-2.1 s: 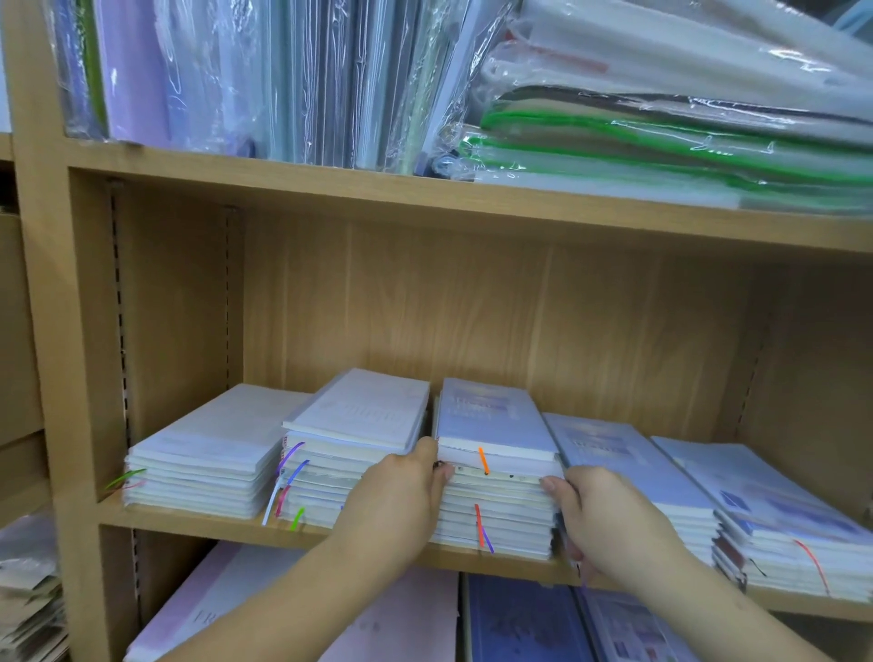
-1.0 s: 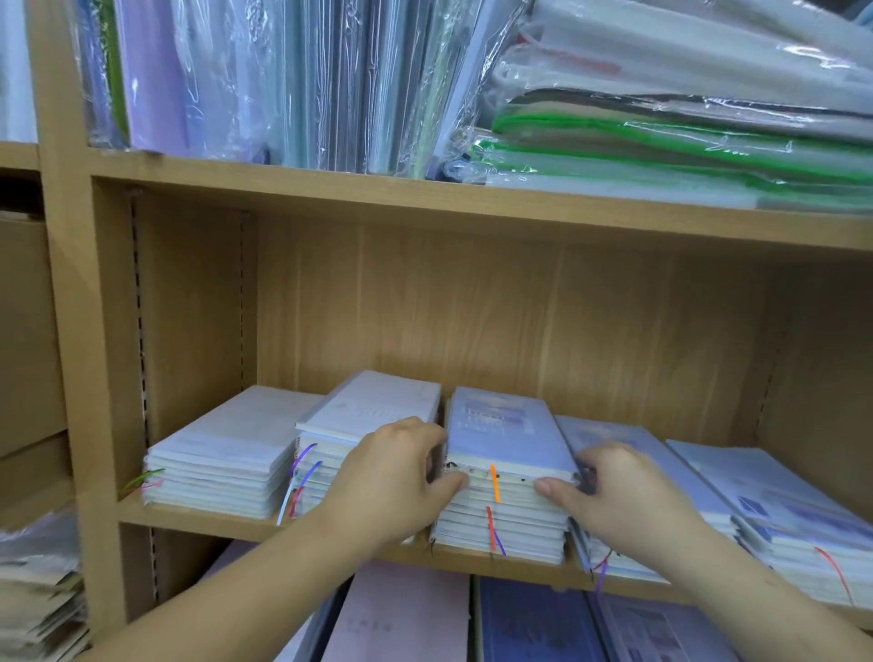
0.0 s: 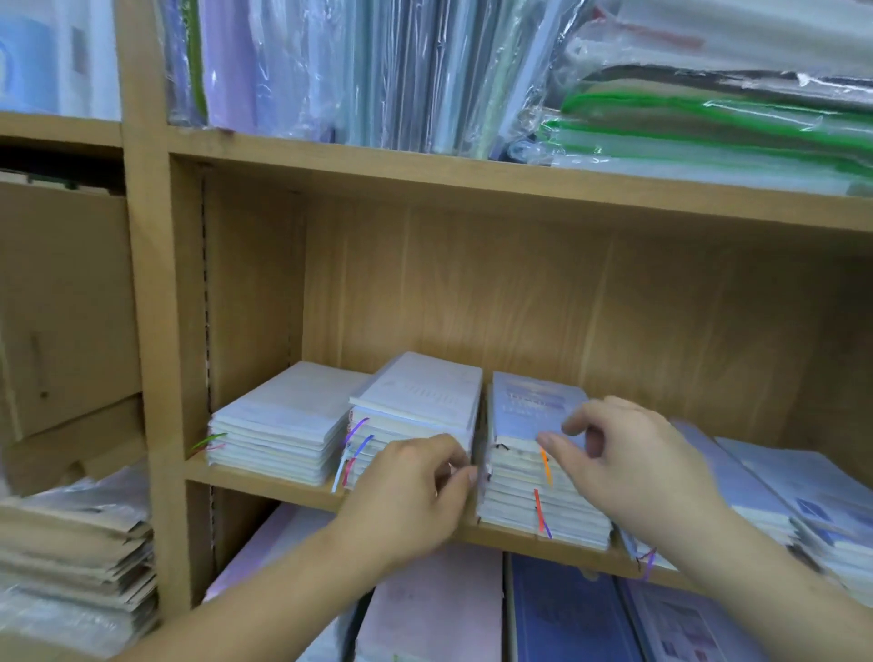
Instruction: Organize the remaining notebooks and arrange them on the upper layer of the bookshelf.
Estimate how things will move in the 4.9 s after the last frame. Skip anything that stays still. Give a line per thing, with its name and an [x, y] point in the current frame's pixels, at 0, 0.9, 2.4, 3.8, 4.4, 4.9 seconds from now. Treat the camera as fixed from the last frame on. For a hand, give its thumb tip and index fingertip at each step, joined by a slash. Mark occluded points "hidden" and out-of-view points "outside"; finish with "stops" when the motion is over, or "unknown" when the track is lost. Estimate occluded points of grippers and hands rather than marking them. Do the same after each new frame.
tall stack of white notebooks: [413, 416] [416, 424] [416, 425] [424, 430] [436, 425] [436, 425]
left hand: [471, 467]/[463, 472] [357, 475]/[327, 498] [365, 409]/[337, 421] [355, 478]/[339, 486] [197, 479]/[199, 468] [216, 462]/[221, 465]
right hand: [538, 434]/[565, 439] [430, 504]/[464, 526] [445, 413]/[474, 447] [430, 504]/[468, 524] [289, 487]/[311, 500] [297, 472]/[322, 502]

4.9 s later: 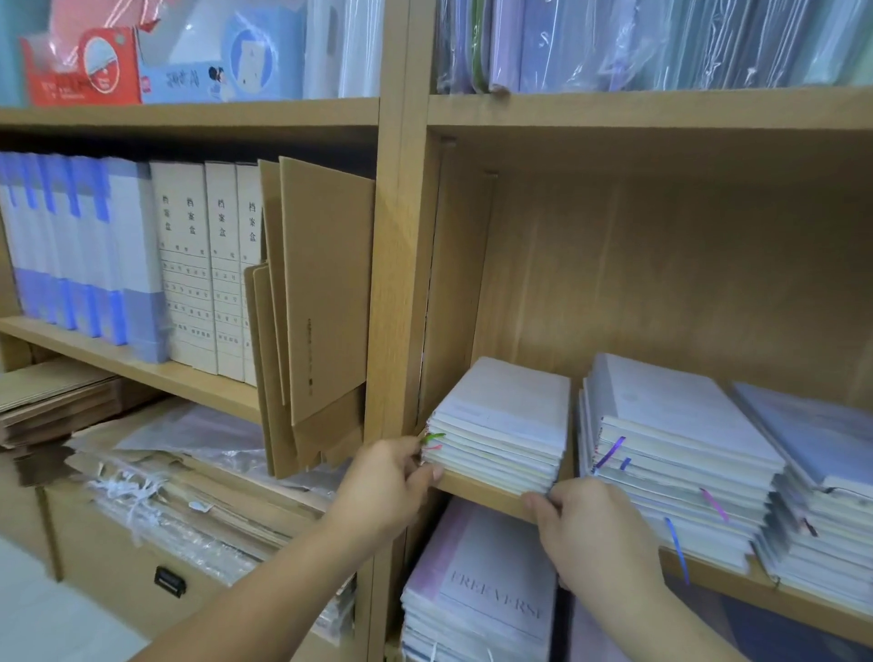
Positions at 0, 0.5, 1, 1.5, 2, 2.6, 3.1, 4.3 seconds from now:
short stack of white notebooks: [501, 420] [504, 419] [504, 421] [494, 437] stops
left hand: [435, 462]/[439, 466] [444, 414]/[424, 435] [445, 413]/[430, 431] [444, 595]/[445, 600] outside [409, 649]/[412, 643] [408, 626]/[411, 621] [468, 638]/[469, 647]
right hand: [529, 485]/[558, 524] [534, 443]/[559, 480] [556, 457]/[552, 466] [535, 642]/outside outside outside [507, 643]/outside outside

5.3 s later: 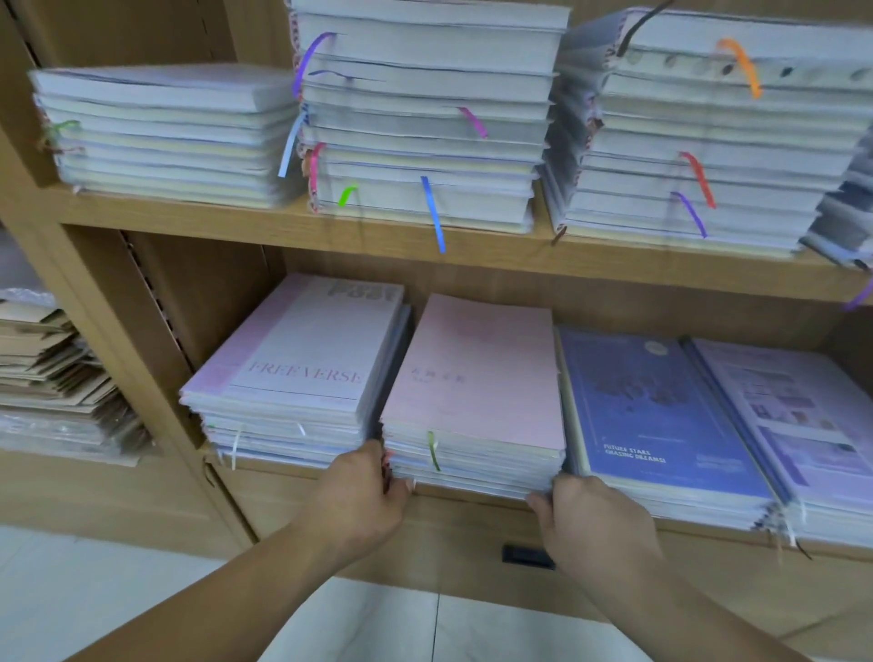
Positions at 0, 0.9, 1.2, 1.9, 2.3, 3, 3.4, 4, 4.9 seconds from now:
stack of pink notebooks: [477, 392] [481, 392] [479, 391] [478, 392] [459, 391] stops
stack of blue Future Stars notebooks: [655, 423] [655, 423] [655, 423] [655, 423] [655, 423] [631, 420] [650, 421] [659, 426] [659, 426]
left hand: [407, 472]/[389, 478] [410, 475]/[389, 478] [399, 449]/[374, 462] [396, 429]/[378, 450] [598, 548]/[559, 531] [607, 501]/[581, 511] [618, 475]/[588, 490] [782, 566]/[750, 561] [846, 575]/[822, 549]
right hand: [531, 475]/[548, 492] [521, 491]/[563, 523] [532, 472]/[570, 505] [537, 448]/[582, 481] [670, 505]/[735, 553] [725, 524]/[766, 554] [739, 490]/[791, 510] outside outside

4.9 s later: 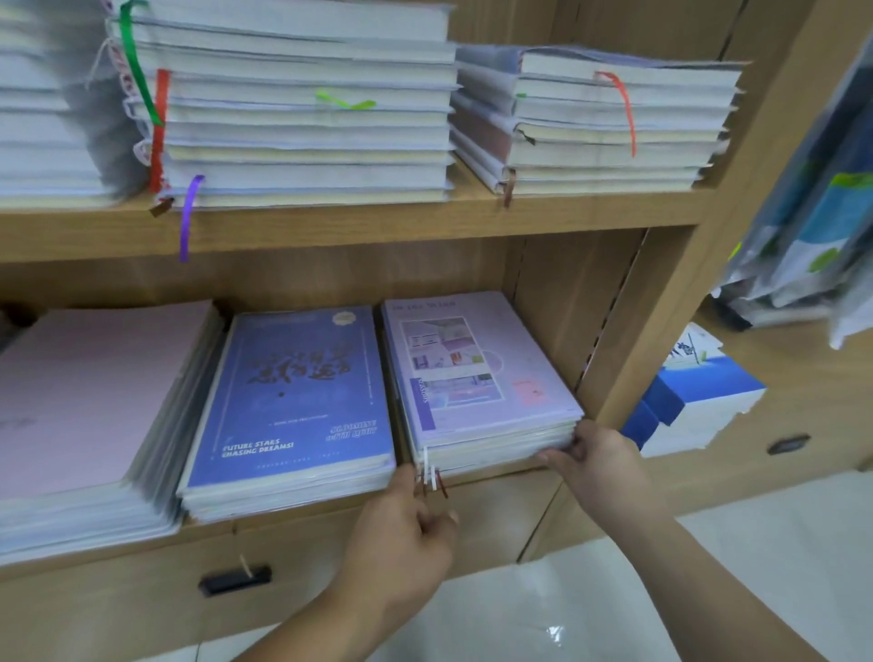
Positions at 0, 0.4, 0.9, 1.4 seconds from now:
left hand: [452, 506]/[433, 488] [438, 437]/[413, 450] [432, 436]/[411, 457] [429, 435]/[408, 454]
right hand: [541, 455]/[569, 462] [533, 437]/[571, 439] [539, 421]/[578, 431] [543, 419]/[582, 437]

